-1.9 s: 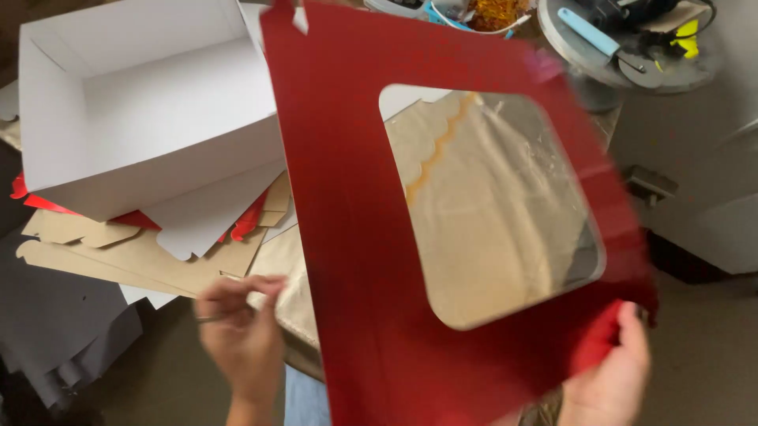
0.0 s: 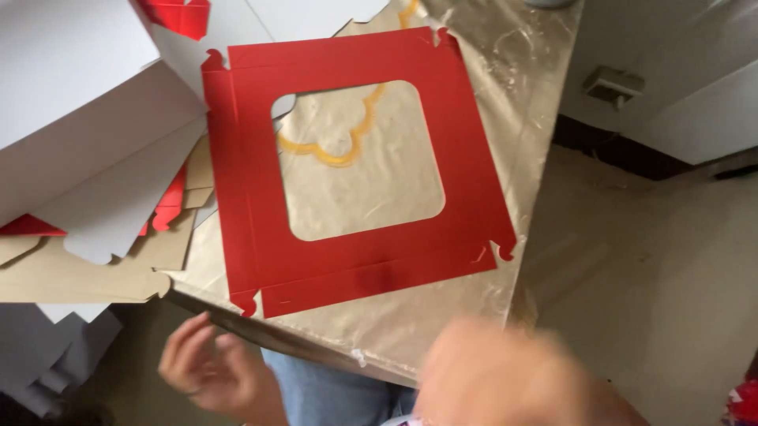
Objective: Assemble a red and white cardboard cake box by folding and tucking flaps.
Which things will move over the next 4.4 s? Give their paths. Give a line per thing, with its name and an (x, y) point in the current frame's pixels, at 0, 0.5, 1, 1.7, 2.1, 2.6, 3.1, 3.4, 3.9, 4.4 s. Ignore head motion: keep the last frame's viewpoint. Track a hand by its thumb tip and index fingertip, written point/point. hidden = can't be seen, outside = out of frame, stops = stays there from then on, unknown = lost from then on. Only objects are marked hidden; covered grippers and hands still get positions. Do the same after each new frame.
red and white cardboard cake box lid with window: (358, 166) (358, 166) (358, 166) (389, 181) (451, 125) (414, 68) (380, 156) (382, 158) (478, 168) (261, 130)
left hand: (226, 331)/(209, 334) (222, 295)/(228, 290) (155, 335)/(112, 355) (362, 305)/(314, 263) (347, 304)/(313, 255) (298, 307)/(253, 289) (334, 296)/(330, 259) (313, 295)/(331, 262) (375, 320)/(382, 321) (215, 283)/(231, 265)
right hand: outside (552, 354)/(549, 335) (559, 352)/(551, 335) (511, 202)/(541, 177) (607, 206)/(642, 195) (477, 265)/(462, 246) (473, 275)/(457, 264) (482, 276)/(465, 265) (625, 319)/(631, 312) (407, 244)/(377, 233)

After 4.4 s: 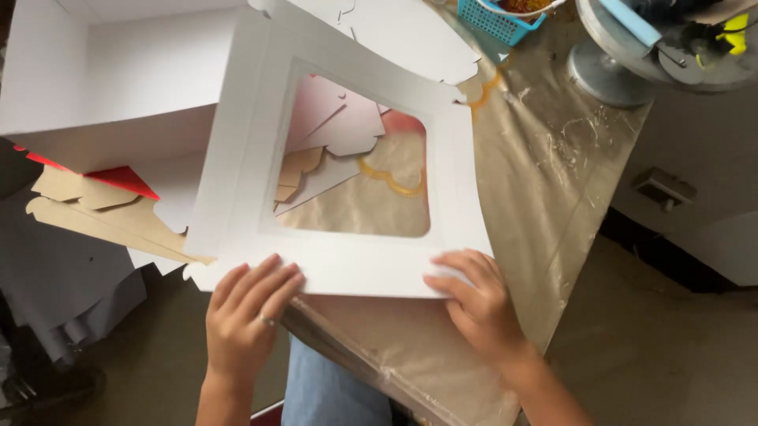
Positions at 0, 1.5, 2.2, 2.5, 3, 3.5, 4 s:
red and white cardboard cake box lid with window: (349, 166) (418, 173) (412, 170) (415, 169) (414, 166) (418, 168) (440, 173)
left hand: (281, 287)/(299, 274) (359, 290)/(373, 270) (364, 250)/(368, 249) (370, 223)/(352, 181) (370, 219)/(351, 175) (286, 191)/(275, 176) (350, 225)/(350, 198)
right hand: (455, 294)/(432, 277) (485, 290)/(473, 276) (482, 261)/(476, 255) (475, 241)/(491, 193) (461, 241)/(496, 187) (488, 244)/(503, 245) (601, 239)/(571, 260)

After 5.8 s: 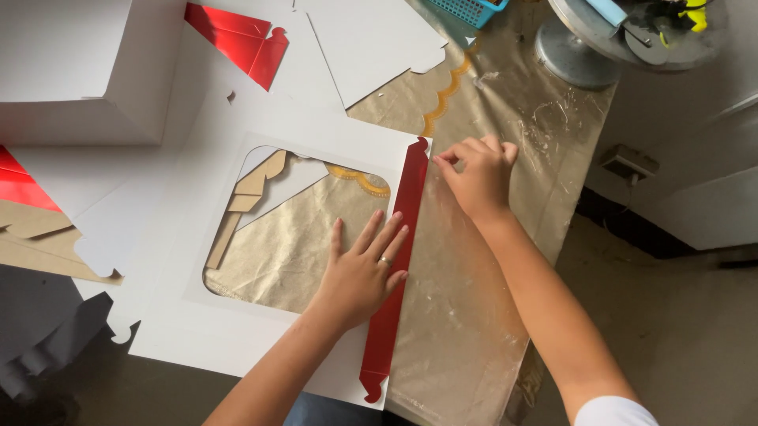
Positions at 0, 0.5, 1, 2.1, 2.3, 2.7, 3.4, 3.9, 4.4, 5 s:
left hand: (405, 272)/(405, 227) (405, 271)/(405, 228) (404, 271)/(405, 227) (396, 291)/(388, 213) (388, 306)/(402, 211) (393, 307)/(395, 210) (387, 256)/(404, 228) (391, 261)/(405, 231) (392, 262)/(405, 233) (399, 298)/(403, 229)
right hand: (436, 160)/(446, 163) (432, 156)/(441, 164) (428, 161)/(433, 163) (419, 219)/(427, 221) (417, 233)/(424, 232) (416, 250)/(423, 251) (411, 294)/(414, 290) (402, 339)/(405, 335) (398, 398)/(388, 383) (464, 235)/(455, 226)

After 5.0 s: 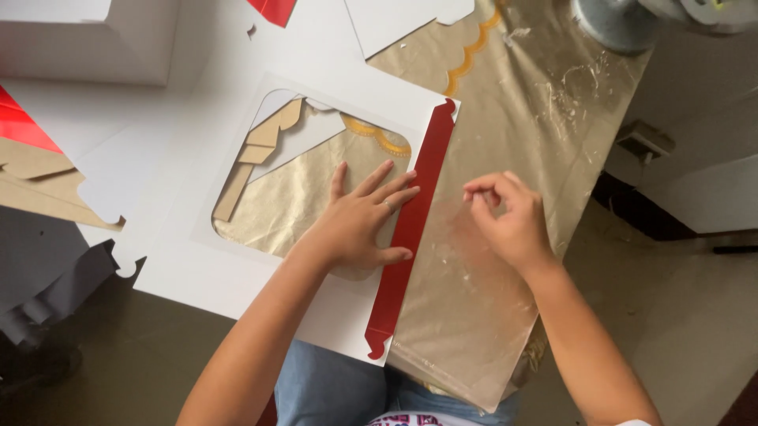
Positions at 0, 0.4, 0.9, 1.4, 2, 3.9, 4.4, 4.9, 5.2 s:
red and white cardboard cake box lid with window: (306, 187) (302, 187) (297, 184) (301, 183) (304, 188) (330, 153) (334, 147) (340, 143) (329, 170)
left hand: (405, 258)/(414, 188) (403, 260)/(412, 189) (427, 150)/(437, 119) (428, 150)/(439, 120) (423, 152)/(436, 119) (431, 120)/(416, 90) (431, 119)/(420, 80) (422, 102)/(422, 76) (428, 118)/(438, 87)
right hand: (476, 196)/(469, 187) (459, 129)/(467, 129) (456, 123)/(463, 124) (452, 153)/(448, 127) (451, 144)/(451, 122) unknown

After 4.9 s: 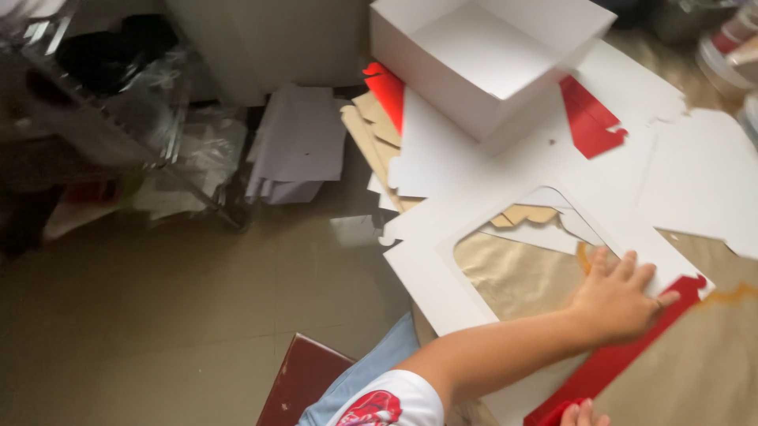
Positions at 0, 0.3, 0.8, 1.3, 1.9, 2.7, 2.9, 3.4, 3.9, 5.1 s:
red and white cardboard cake box lid with window: (539, 272) (522, 284) (525, 285) (524, 284) (529, 285) (532, 282) (535, 284) (536, 285) (536, 285) (531, 279)
left hand: (657, 311)/(674, 293) (650, 327)/(682, 313) (656, 336)/(681, 323) (654, 334)/(682, 320) (659, 336)/(682, 320) (656, 334)/(680, 319) (658, 334)/(683, 319) (657, 336)/(680, 322) (656, 335)/(678, 321) (580, 376)/(668, 334)
right hand: (548, 413)/(579, 401) outside (674, 349)/(690, 332) (681, 338)/(696, 324) (668, 375)/(676, 347) (631, 425)/(641, 386) outside/(632, 394) outside/(610, 418) outside (707, 371)/(713, 374)

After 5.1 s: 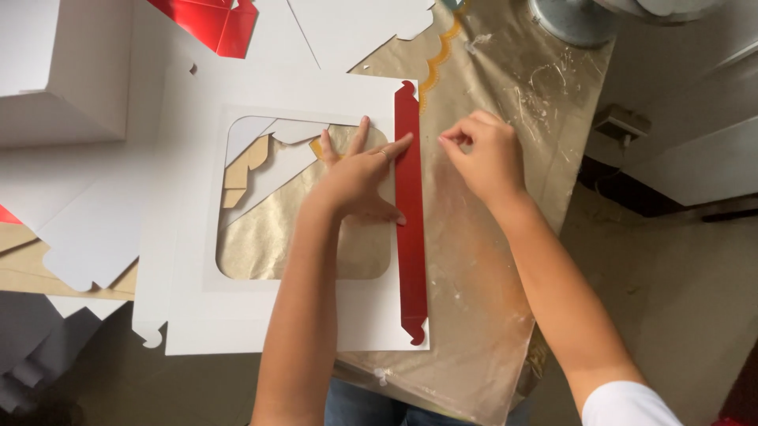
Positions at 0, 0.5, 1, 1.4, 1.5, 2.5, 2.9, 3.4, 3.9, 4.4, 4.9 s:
left hand: (395, 228)/(409, 136) (399, 232)/(407, 122) (398, 231)/(409, 127) (400, 234)/(403, 120) (399, 234)/(404, 122) (394, 156)/(365, 97) (401, 151)/(385, 101) (414, 187)/(404, 128) stops
right hand: (444, 139)/(448, 138) (419, 108)/(424, 108) (423, 170)/(426, 167) (422, 238)/(430, 235) (422, 257)/(428, 254) (412, 348)/(425, 296) (409, 334)/(416, 289) (436, 299)/(441, 296) (431, 265)/(441, 264) (428, 271)/(441, 276) (429, 287)/(444, 294)

